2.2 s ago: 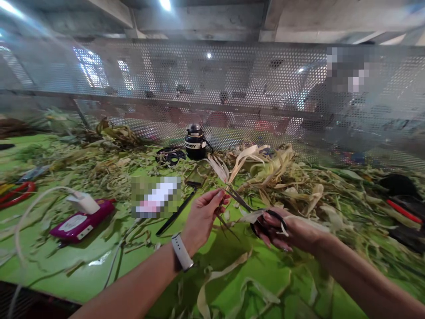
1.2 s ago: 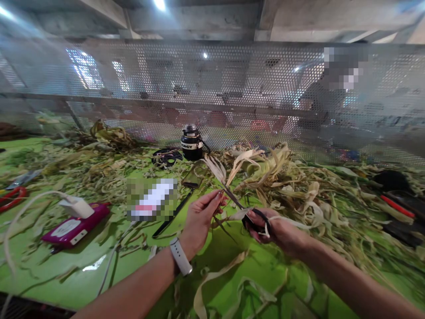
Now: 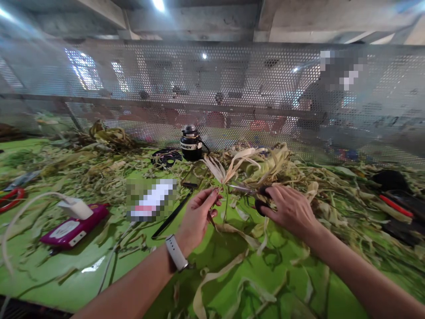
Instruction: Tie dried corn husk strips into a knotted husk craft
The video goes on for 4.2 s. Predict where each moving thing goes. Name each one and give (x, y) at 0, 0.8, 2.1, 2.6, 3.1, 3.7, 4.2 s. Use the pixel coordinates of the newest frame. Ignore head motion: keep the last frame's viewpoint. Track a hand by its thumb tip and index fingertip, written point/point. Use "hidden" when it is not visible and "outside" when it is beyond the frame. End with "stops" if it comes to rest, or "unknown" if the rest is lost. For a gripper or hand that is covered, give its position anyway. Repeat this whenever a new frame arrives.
black-handled scissors: (256, 194) (251, 202) (259, 219) (262, 244) stops
dried corn husk strip: (230, 174) (245, 174) (250, 176) (248, 193) (244, 224) (239, 219) (240, 214)
left hand: (220, 194)/(219, 191) (228, 200)/(229, 197) (213, 188)/(211, 183) (217, 191)/(215, 188) unknown
right hand: (260, 204)/(265, 196) (255, 209)/(260, 203) (265, 226)/(257, 212) unknown

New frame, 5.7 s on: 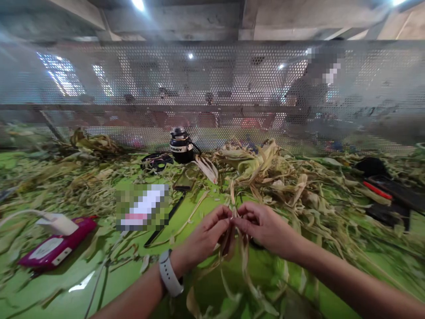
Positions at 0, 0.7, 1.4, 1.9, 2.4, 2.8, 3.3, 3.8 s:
dried corn husk strip: (234, 215) (231, 210) (236, 223) (236, 216) (234, 217) (225, 210) (223, 212) (227, 213)
left hand: (233, 219)/(232, 223) (232, 215)/(227, 222) (235, 218)/(234, 229) (241, 222)/(240, 239) (244, 224)/(242, 229) (232, 210)/(232, 216) (230, 209)/(233, 214) (235, 215)/(236, 221)
right hand: (233, 218)/(234, 222) (242, 217)/(231, 203) (240, 223)/(236, 222) (232, 215)/(239, 225) (234, 215)/(238, 220) (233, 211)/(232, 211) (235, 232)/(229, 227) (228, 240)/(232, 234)

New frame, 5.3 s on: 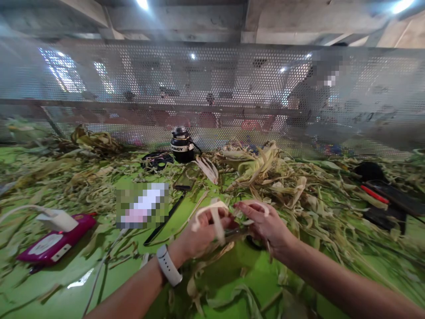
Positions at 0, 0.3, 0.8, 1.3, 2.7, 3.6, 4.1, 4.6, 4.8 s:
dried corn husk strip: (227, 215) (222, 209) (236, 218) (237, 211) (238, 214) (232, 218) (232, 218) (231, 216) (233, 213)
left hand: (236, 221)/(234, 221) (232, 214)/(228, 216) (244, 228)/(238, 235) (240, 224)/(235, 225) (241, 224)/(242, 224) (234, 217)/(230, 211) (236, 219)/(237, 214) (233, 212)/(236, 212) (235, 213)/(238, 214)
right hand: (239, 204)/(237, 211) (228, 223)/(226, 225) (236, 216)/(235, 217) (240, 206)/(242, 216) (240, 207)/(241, 216) (235, 234)/(230, 233) (243, 220)/(238, 222) (238, 225)/(235, 224) (238, 214)/(237, 213)

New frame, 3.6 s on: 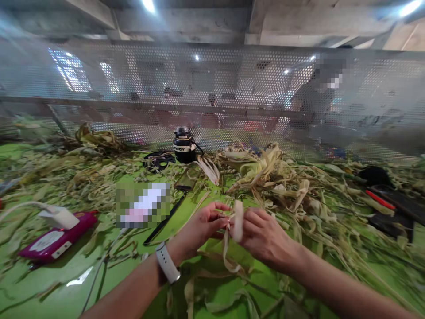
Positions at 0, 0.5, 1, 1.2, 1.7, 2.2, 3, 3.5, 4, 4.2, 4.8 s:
dried corn husk strip: (233, 220) (233, 220) (232, 218) (234, 215) (235, 215) (229, 207) (233, 214) (234, 217) (232, 220) (232, 218) (232, 225)
left hand: (235, 219)/(231, 213) (237, 221)/(238, 216) (234, 214)/(237, 214) (236, 216)/(239, 216) (236, 217)/(236, 212) (223, 204)/(222, 203) (234, 216)/(232, 212) (240, 222)/(235, 215) (241, 226)/(235, 216) (240, 226)/(236, 216) (244, 233)/(239, 238)
right hand: (236, 236)/(231, 235) (244, 223)/(239, 224) (239, 227)/(235, 226) (240, 217)/(238, 215) (238, 212)/(238, 212) (251, 225)/(236, 216) (238, 217)/(241, 237) (237, 219)/(236, 233) (234, 225)/(236, 237) (232, 223)/(238, 230) (233, 222)/(235, 221)

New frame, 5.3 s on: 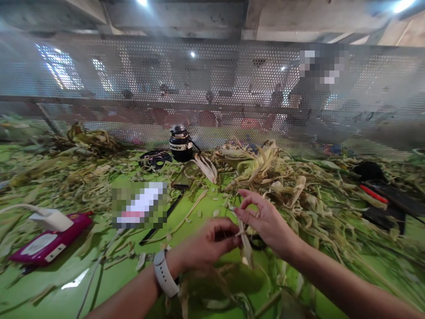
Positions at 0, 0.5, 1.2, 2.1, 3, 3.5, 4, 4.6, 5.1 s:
dried corn husk strip: (242, 232) (241, 226) (243, 229) (235, 215) (229, 203) (226, 205) (229, 205) (231, 207) (233, 210)
left hand: (249, 242)/(247, 247) (247, 241)/(245, 242) (254, 258)/(254, 267) (238, 223)/(236, 230) (232, 213)/(228, 215) (231, 210)/(225, 215) (230, 212)/(229, 203) (236, 216)/(237, 215) (237, 222)/(240, 211)
right hand: (235, 208)/(242, 213) (244, 207)/(246, 208) (235, 212)/(236, 218) (248, 222)/(254, 231) (236, 223)/(239, 223) (241, 220)/(246, 229) (241, 211)/(236, 203) (236, 215)/(230, 217) (237, 213)/(233, 217)

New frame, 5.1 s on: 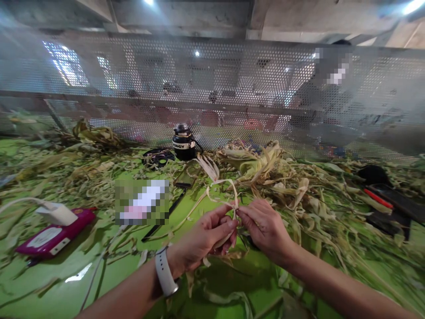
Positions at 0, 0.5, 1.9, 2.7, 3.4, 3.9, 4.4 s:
dried corn husk strip: (235, 210) (232, 208) (238, 212) (233, 219) (236, 206) (233, 212) (235, 214)
left hand: (240, 222)/(242, 212) (238, 214)/(239, 222) (238, 217)/(231, 208) (239, 217)/(230, 213) (235, 213)/(231, 210) (234, 209)/(230, 215) (237, 222)/(234, 232)
right hand: (240, 213)/(236, 218) (243, 223)/(237, 220) (239, 218)/(242, 220) (243, 223)/(234, 223) (243, 213)/(245, 211) (238, 220)/(237, 225) (241, 219)/(243, 226)

